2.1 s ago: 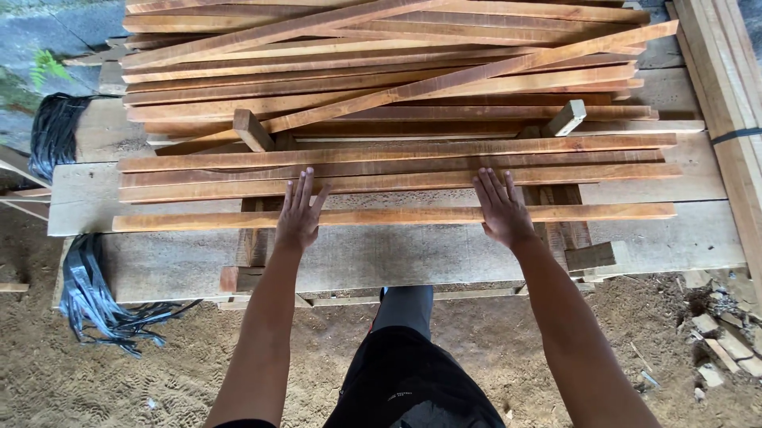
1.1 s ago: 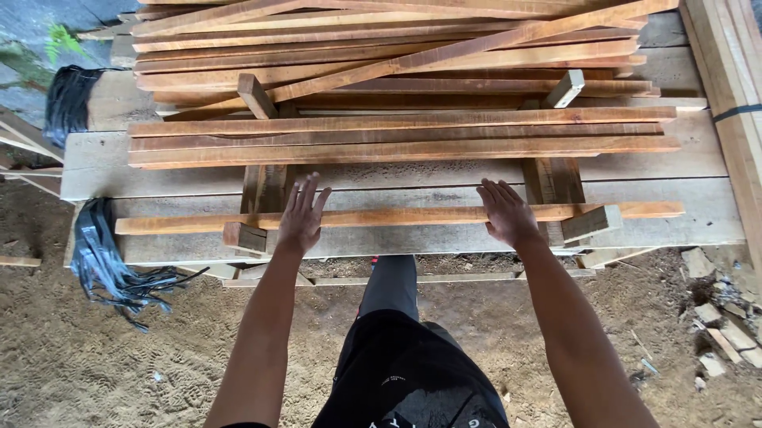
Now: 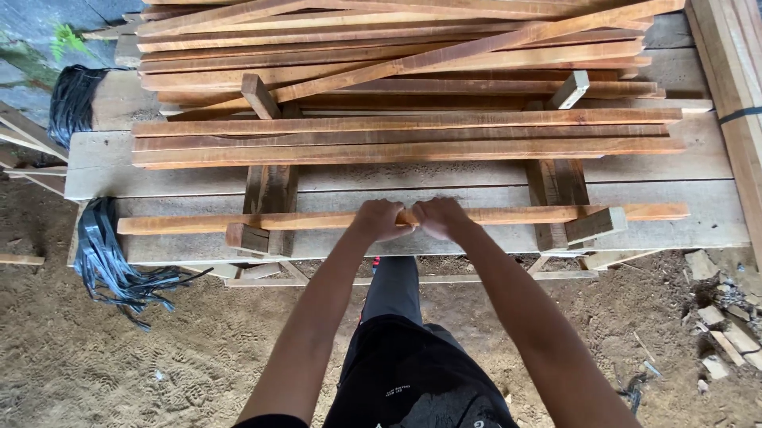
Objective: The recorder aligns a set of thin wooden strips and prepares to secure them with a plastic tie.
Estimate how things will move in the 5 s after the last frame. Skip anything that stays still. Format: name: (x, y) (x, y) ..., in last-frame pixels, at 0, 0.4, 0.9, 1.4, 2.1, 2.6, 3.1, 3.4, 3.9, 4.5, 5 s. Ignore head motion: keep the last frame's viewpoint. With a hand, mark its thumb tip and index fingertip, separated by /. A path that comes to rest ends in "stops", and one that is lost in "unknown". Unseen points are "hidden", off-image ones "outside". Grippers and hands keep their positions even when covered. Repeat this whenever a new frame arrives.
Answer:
thin tan wooden strip: (407, 151) (407, 151) (407, 151) (407, 151) (405, 124) (406, 138) (404, 147) (406, 142) (413, 137) (406, 155) (405, 169)
left hand: (412, 230)/(398, 215) (324, 206)/(315, 223) (325, 206)/(314, 219) (327, 210)/(310, 204) (325, 149)/(328, 162) (326, 158)/(319, 166) (324, 165)/(316, 170) (309, 156)/(284, 172) (330, 165)/(321, 160) (330, 177)/(316, 176) (332, 191)/(316, 191)
right hand: (414, 209)/(423, 223) (503, 198)/(513, 215) (502, 200)/(513, 208) (497, 203)/(506, 213) (513, 138)/(509, 154) (515, 145)/(511, 155) (515, 151)/(513, 163) (524, 147)/(540, 158) (478, 157)/(487, 151) (482, 171)/(489, 166) (484, 184)/(488, 182)

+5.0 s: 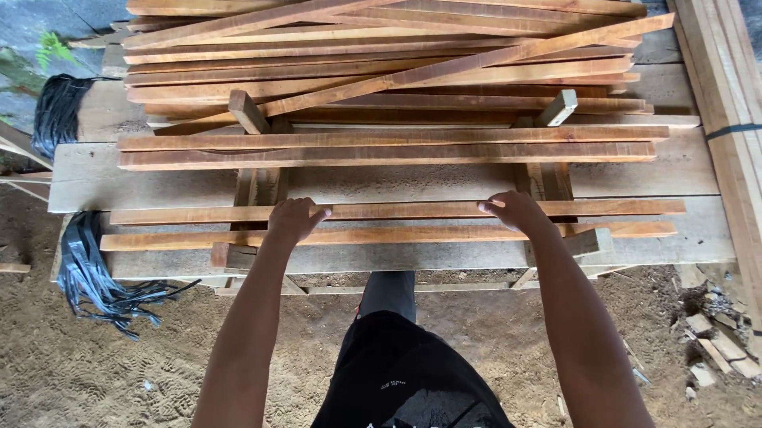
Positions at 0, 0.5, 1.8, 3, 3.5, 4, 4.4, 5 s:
left hand: (327, 211)/(311, 209) (328, 211)/(313, 216) (314, 253)/(297, 216) (316, 203)/(311, 216) (315, 202)/(312, 215) (313, 194)/(309, 203) (316, 156)/(310, 172) (313, 163)/(307, 174)
right hand: (482, 209)/(486, 205) (486, 220)/(491, 211) (501, 245)/(505, 211) (459, 207)/(480, 226) (463, 204)/(481, 223) (468, 206)/(477, 206) (497, 147)/(496, 166) (498, 152)/(493, 162)

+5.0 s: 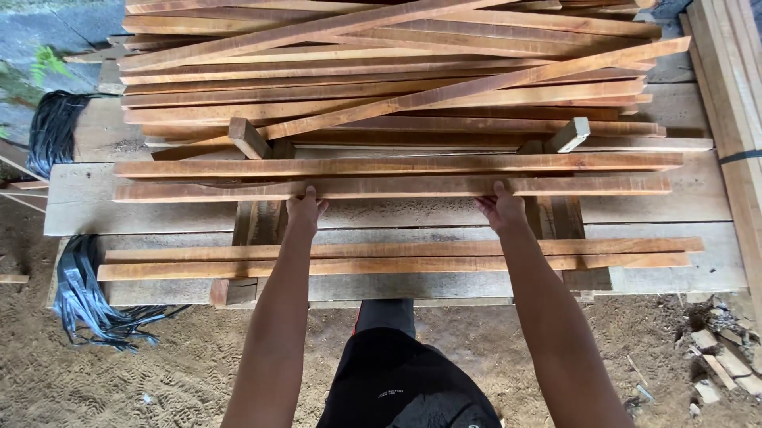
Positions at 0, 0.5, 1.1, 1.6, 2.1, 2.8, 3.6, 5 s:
thin dark brown wooden strip: (393, 188) (393, 196) (396, 185) (394, 211) (399, 233) (400, 240) (398, 235) (390, 241)
left hand: (309, 189)/(303, 198) (317, 197)/(315, 212) (315, 185)/(309, 180) (314, 206)/(308, 203) (315, 226)/(310, 228) (399, 235)/(392, 233) (304, 224)/(298, 231) (329, 188)/(315, 147)
right hand: (501, 179)/(496, 188) (506, 191)/(514, 205) (484, 185)/(487, 176) (484, 209)/(494, 199) (490, 231)/(498, 225) (410, 239)/(420, 237) (499, 228)/(506, 228) (481, 185)/(489, 154)

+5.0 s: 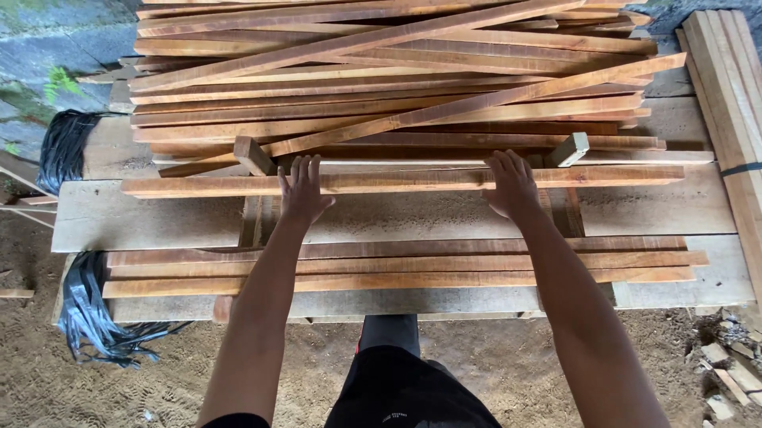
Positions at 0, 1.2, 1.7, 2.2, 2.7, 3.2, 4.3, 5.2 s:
thin orange wooden strip: (404, 182) (394, 198) (399, 217) (403, 229) (399, 234) (396, 237) (400, 231) (403, 232)
left hand: (331, 200)/(317, 159) (329, 192)/(314, 198) (332, 216)/(315, 217) (333, 230)/(316, 230) (335, 237)/(322, 238) (389, 242)/(377, 239) (297, 228)/(291, 236) (310, 233)/(309, 232)
right hand: (482, 194)/(489, 164) (469, 189)/(478, 195) (468, 216)/(479, 223) (474, 231)/(486, 237) (468, 239)/(483, 232) (396, 247)/(413, 237) (490, 232)/(509, 229) (489, 232)/(501, 225)

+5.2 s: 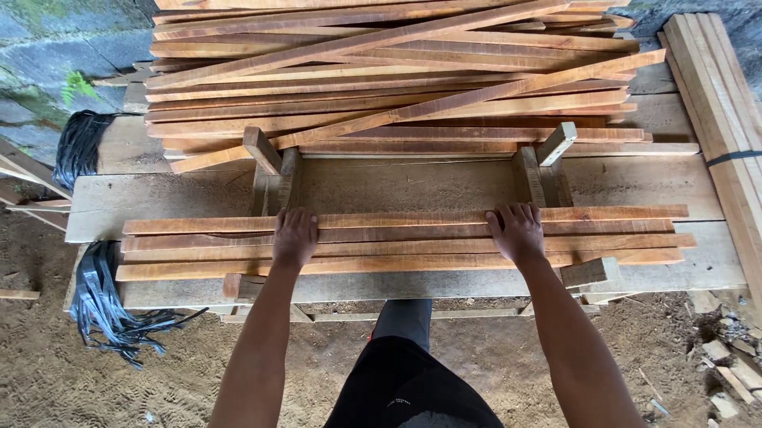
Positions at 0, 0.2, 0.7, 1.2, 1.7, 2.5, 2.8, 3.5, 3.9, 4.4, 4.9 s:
thin orange wooden strip: (399, 263) (403, 261) (400, 259) (397, 258) (395, 259) (409, 272) (417, 295) (418, 293) (424, 296) stops
thin tan wooden strip: (406, 247) (410, 246) (408, 244) (404, 243) (402, 245) (418, 255) (425, 278) (427, 277) (433, 278) stops
thin dark brown wooden strip: (399, 234) (402, 232) (400, 230) (397, 229) (395, 230) (410, 241) (425, 263) (420, 262) (427, 264) stops
thin orange wooden strip: (405, 219) (408, 217) (406, 215) (403, 214) (401, 215) (417, 227) (424, 248) (424, 246) (430, 248) stops
left hand: (318, 217)/(316, 217) (377, 236)/(362, 203) (388, 239)/(376, 208) (386, 238)/(375, 210) (387, 241)/(375, 209) (397, 254)/(384, 220) (453, 271)/(417, 238) (564, 303)/(554, 246) (565, 300)/(555, 247) (567, 299)/(554, 247) (563, 305)/(552, 251)
right hand: (486, 215)/(497, 209) (487, 217)/(501, 206) (483, 218)/(497, 196) (484, 218)/(504, 204) (489, 218)/(503, 206) (492, 242)/(507, 217) (495, 258)/(508, 236) (578, 245)/(584, 233) (582, 235)/(591, 240) (584, 232)/(586, 239) (559, 246)/(559, 252)

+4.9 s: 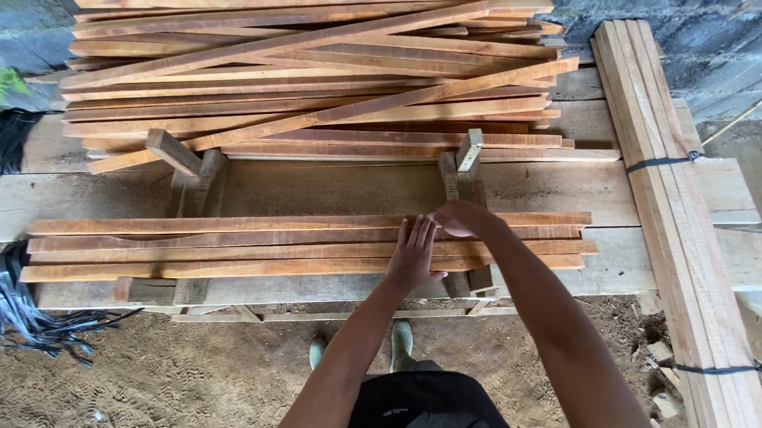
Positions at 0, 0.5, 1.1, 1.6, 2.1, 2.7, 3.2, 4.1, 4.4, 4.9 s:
thin orange wooden strip: (312, 266) (329, 261) (323, 261) (307, 260) (305, 259) (297, 261) (269, 271) (242, 275) (247, 274) (256, 271)
thin tan wooden strip: (320, 251) (335, 245) (329, 246) (314, 245) (311, 245) (302, 246) (273, 256) (245, 259) (250, 259) (259, 255)
thin dark brown wooden strip: (313, 237) (327, 231) (322, 232) (307, 231) (303, 231) (288, 233) (268, 240) (241, 244) (247, 245) (256, 241)
thin orange wooden strip: (319, 222) (334, 217) (328, 218) (312, 217) (309, 216) (300, 218) (272, 226) (243, 230) (249, 231) (258, 227)
left hand: (442, 275)/(434, 224) (323, 275)/(313, 216) (304, 273)/(286, 217) (299, 272)/(283, 217) (301, 270)/(282, 217) (275, 269)/(279, 221) (115, 246)/(112, 218) (3, 235)/(28, 217) outside/(31, 218) (51, 229)/(55, 212)
right hand: (435, 219)/(443, 226) (374, 222)/(393, 211) (333, 227)/(359, 216) (325, 227)/(354, 216) (324, 229)/(352, 216) (290, 234)/(320, 215) (178, 237)/(220, 223) (183, 238)/(213, 221) (188, 236)/(210, 215) (186, 233)/(202, 214)

